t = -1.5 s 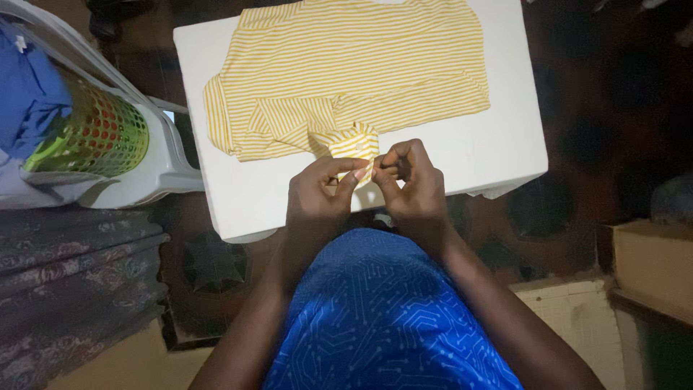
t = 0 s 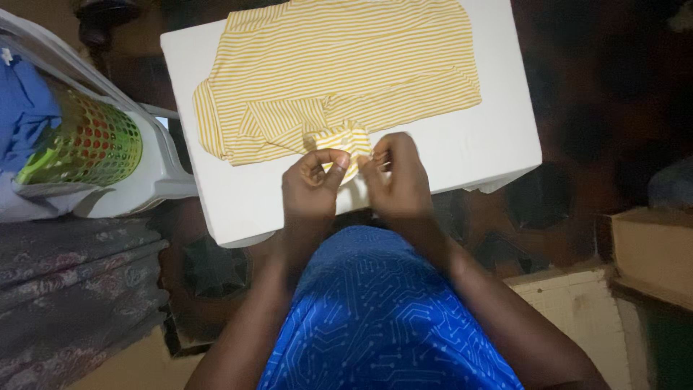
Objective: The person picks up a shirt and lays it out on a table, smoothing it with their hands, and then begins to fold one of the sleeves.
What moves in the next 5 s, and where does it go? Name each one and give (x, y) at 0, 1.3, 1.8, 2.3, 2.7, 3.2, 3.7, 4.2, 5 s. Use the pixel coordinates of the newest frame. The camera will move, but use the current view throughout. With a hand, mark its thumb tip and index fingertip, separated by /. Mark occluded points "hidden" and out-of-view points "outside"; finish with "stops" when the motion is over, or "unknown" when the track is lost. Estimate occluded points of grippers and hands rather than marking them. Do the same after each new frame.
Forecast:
left hand: (347, 159)/(348, 161) (343, 173)/(320, 140) (341, 167)/(352, 165) (345, 166)/(348, 149) (343, 167)/(352, 153) (342, 166)/(353, 153) (353, 174)/(364, 160) (346, 189)/(352, 186) (267, 138)/(269, 156)
right hand: (364, 159)/(378, 156) (369, 168)/(353, 168) (368, 168)/(378, 151) (354, 179)/(364, 169) (358, 175)/(364, 168) (359, 174)/(364, 162) (366, 158)/(371, 148) (378, 169)/(383, 165) (420, 163)/(417, 164)

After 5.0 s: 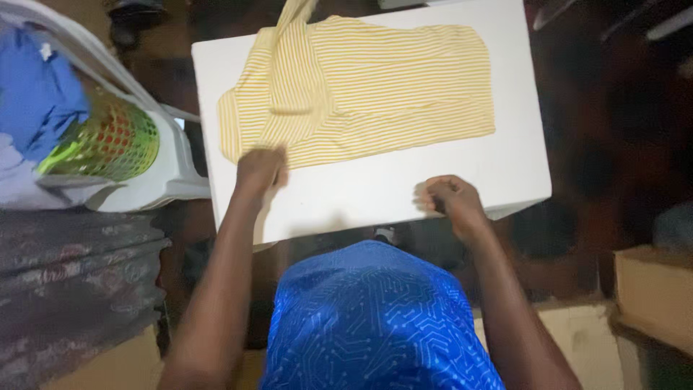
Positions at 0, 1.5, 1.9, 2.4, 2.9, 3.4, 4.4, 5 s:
yellow and white striped shirt: (357, 91) (338, 110) (339, 107) (332, 102) (337, 103) (350, 97) (348, 95) (351, 89)
left hand: (285, 149)/(285, 166) (242, 179)/(235, 186) (263, 173)/(259, 170) (277, 175)/(257, 160) (264, 171)/(256, 163) (272, 172)/(265, 162) (348, 177)/(335, 156) (348, 178)/(334, 157)
right hand: (432, 186)/(429, 186) (478, 161)/(482, 162) (441, 161)/(440, 157) (408, 184)/(416, 156) (409, 183)/(417, 157) (439, 150)/(443, 149) (457, 46)/(457, 51) (477, 61)/(479, 68)

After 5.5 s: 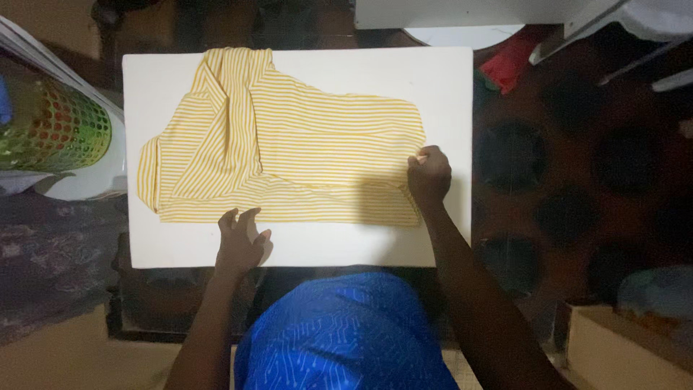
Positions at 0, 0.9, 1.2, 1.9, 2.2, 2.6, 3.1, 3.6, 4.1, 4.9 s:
right hand: (412, 158)/(422, 150) (413, 153)/(424, 149) (419, 152)/(428, 141) (422, 169)/(431, 155) (416, 175)/(422, 167) (422, 162)/(436, 156) (431, 168)/(435, 168) (421, 173)/(429, 175) (430, 157)/(435, 158) (430, 82)/(423, 79)

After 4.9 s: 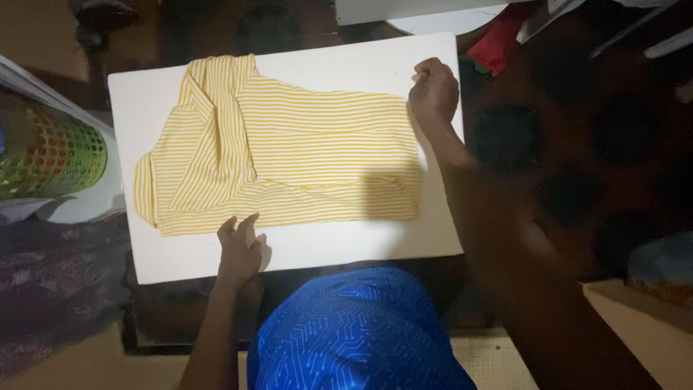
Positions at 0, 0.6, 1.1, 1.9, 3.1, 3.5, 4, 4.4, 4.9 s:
yellow and white striped shirt: (274, 149) (263, 153) (260, 153) (266, 150) (267, 148) (278, 143) (269, 147) (266, 143) (277, 141)
left hand: (261, 240)/(255, 216) (263, 241)/(247, 218) (203, 232)/(196, 228) (169, 227)/(165, 231) (171, 217)/(168, 221) (168, 227)/(174, 226) (167, 226)/(167, 228) (161, 232)/(159, 234) (270, 212)/(261, 212)
right hand: (418, 79)/(410, 77) (393, 152)/(406, 127) (364, 188)/(370, 175) (385, 170)/(387, 163) (418, 196)/(428, 197) (416, 184)/(414, 188) (414, 194)/(413, 191) (419, 201)/(428, 202) (327, 182)/(327, 180)

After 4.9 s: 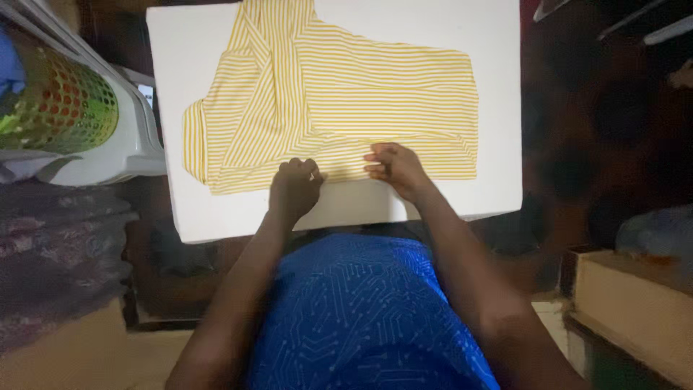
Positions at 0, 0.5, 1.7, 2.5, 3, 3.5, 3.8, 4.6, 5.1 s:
yellow and white striped shirt: (328, 104) (334, 105) (337, 108) (342, 112) (337, 112) (340, 111) stops
left hand: (321, 179)/(310, 177) (321, 184)/(317, 158) (322, 186)/(328, 147) stops
right hand: (380, 151)/(376, 149) (407, 136)/(419, 112) (410, 161)/(429, 135) (455, 157)/(462, 151) (449, 151)/(456, 159) (455, 144)/(456, 138) (461, 151)/(456, 139) (456, 144)/(455, 136) (470, 145)/(473, 142)

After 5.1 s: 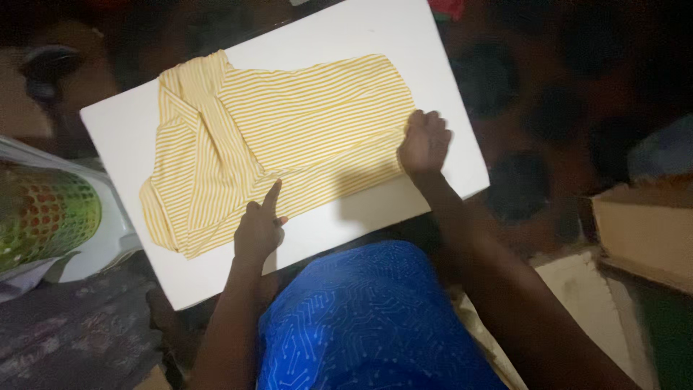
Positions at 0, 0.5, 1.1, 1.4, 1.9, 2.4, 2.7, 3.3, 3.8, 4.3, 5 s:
yellow and white striped shirt: (277, 144) (277, 147) (275, 144) (274, 144) (269, 146) (265, 149) (258, 149) (271, 140) (271, 140) (278, 156) (286, 151)
left hand: (285, 219)/(276, 180) (285, 222)/(274, 181) (284, 221)/(275, 178) (282, 221)/(267, 184) (182, 274)/(174, 275) (186, 247)/(180, 257) (204, 239)/(189, 245) (295, 214)/(281, 213) (274, 203)/(273, 182) (295, 199)/(273, 174) (300, 203)/(277, 176)
right hand: (407, 132)/(408, 128) (369, 181)/(379, 144) (340, 197)/(344, 157) (378, 173)/(395, 132) (374, 173)/(389, 133) (370, 210)/(376, 170) (365, 202)/(378, 180) (378, 157)/(379, 162) (301, 193)/(297, 174) (355, 173)/(376, 139) (335, 194)/(348, 151)

